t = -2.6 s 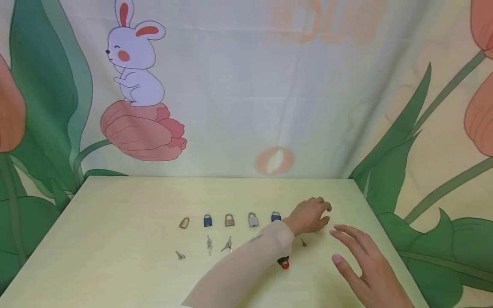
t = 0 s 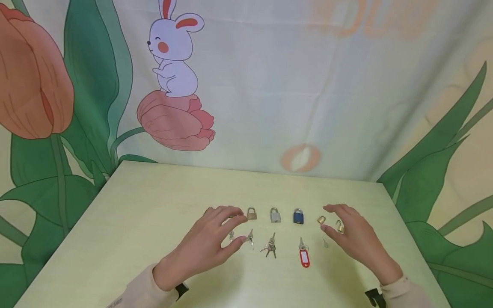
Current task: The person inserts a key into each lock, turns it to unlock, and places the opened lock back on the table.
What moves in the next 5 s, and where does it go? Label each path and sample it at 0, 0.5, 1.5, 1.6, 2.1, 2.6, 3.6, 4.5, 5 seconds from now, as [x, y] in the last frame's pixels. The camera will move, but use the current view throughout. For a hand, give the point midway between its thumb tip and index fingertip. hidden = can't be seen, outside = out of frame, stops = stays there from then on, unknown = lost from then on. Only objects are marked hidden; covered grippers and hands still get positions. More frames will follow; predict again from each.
small silver key: [325, 243] [325, 243] [325, 243] [324, 242] [322, 240] [327, 227] [349, 226] [359, 234] [360, 238]
left hand: [241, 220] [242, 223] [239, 227] [239, 227] [239, 227] [247, 223] [292, 194] [313, 197] [315, 206]
right hand: [310, 211] [310, 227] [313, 235] [313, 235] [311, 233] [314, 221] [331, 222] [341, 228] [339, 232]

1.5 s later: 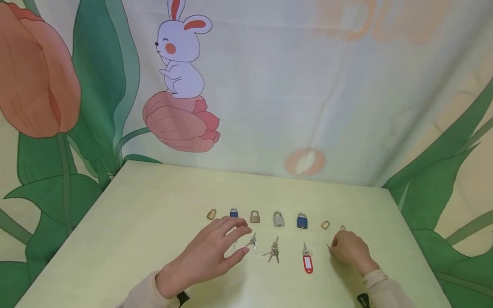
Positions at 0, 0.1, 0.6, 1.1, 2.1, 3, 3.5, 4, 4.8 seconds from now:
small silver key: [329, 248] [329, 247] [326, 246] [333, 233] [357, 234] [367, 242] stops
left hand: [244, 231] [244, 231] [244, 231] [252, 227] [297, 198] [317, 201] [320, 210] [319, 217] [316, 218]
right hand: [317, 240] [317, 239] [315, 238] [319, 226] [337, 228] [347, 235] [345, 238] stops

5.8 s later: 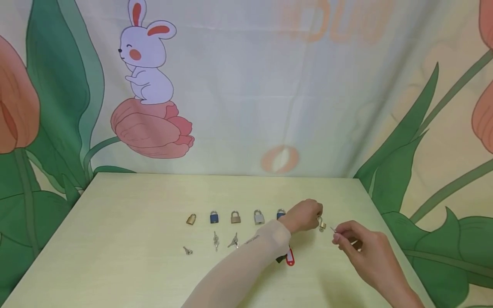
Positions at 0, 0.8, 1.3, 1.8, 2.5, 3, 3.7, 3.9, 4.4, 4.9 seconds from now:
small brass padlock: hidden [315, 208] [315, 203] [293, 200] [266, 195] [252, 197] [238, 202] [237, 204] [238, 206] [238, 209]
small silver key: [334, 230] [323, 224] [319, 220] [315, 218] [294, 213] [275, 209] [258, 212] [253, 212] stops
left hand: [304, 212] [302, 205] [303, 199] [287, 196] [263, 193] [251, 195] [237, 200] [236, 203] [237, 205] [238, 206]
right hand: [318, 227] [310, 221] [305, 218] [301, 217] [282, 213] [266, 211] [249, 213] [245, 213] stops

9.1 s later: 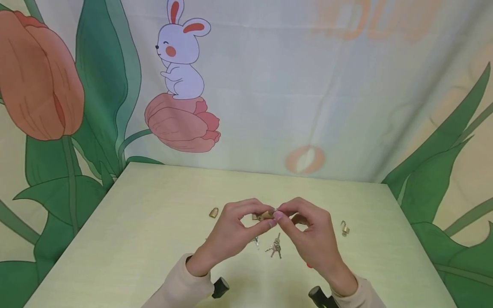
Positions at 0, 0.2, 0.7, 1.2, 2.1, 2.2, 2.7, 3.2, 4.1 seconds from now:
small brass padlock: [267, 215] [268, 215] [268, 215] [271, 213] [281, 210] [283, 209] [302, 205] [324, 214] [334, 223]
small silver key: hidden hidden [278, 213] [278, 213] [299, 212] [300, 212] [308, 212] [328, 222] [337, 229]
left hand: [267, 212] [267, 211] [265, 209] [263, 206] [275, 206] [278, 206] [294, 203] [312, 208] [321, 215]
right hand: [267, 209] [268, 208] [269, 212] [269, 213] [291, 224] [293, 226] [311, 236] [316, 247] [322, 252]

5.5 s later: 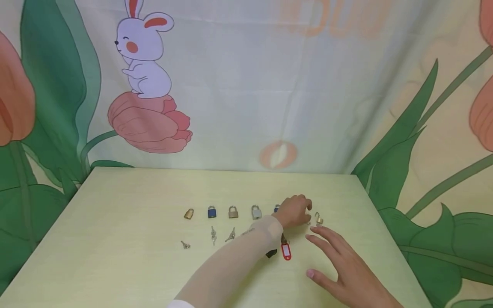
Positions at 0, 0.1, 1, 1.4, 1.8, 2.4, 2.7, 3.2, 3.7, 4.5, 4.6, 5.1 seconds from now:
key with red tag: [286, 248] [286, 248] [286, 248] [286, 248] [286, 248] [286, 248] [286, 248] [284, 248] [285, 247] [286, 241] [286, 235] [290, 213]
left hand: [298, 206] [301, 202] [272, 194] [253, 204] [242, 212] [232, 223] [231, 225] [229, 227] [229, 228] [230, 230] [230, 229] [229, 223]
right hand: [294, 242] [293, 241] [285, 227] [279, 217] [274, 209] [271, 216] [273, 224] [273, 232] [273, 232] [275, 226] [275, 222] [280, 206]

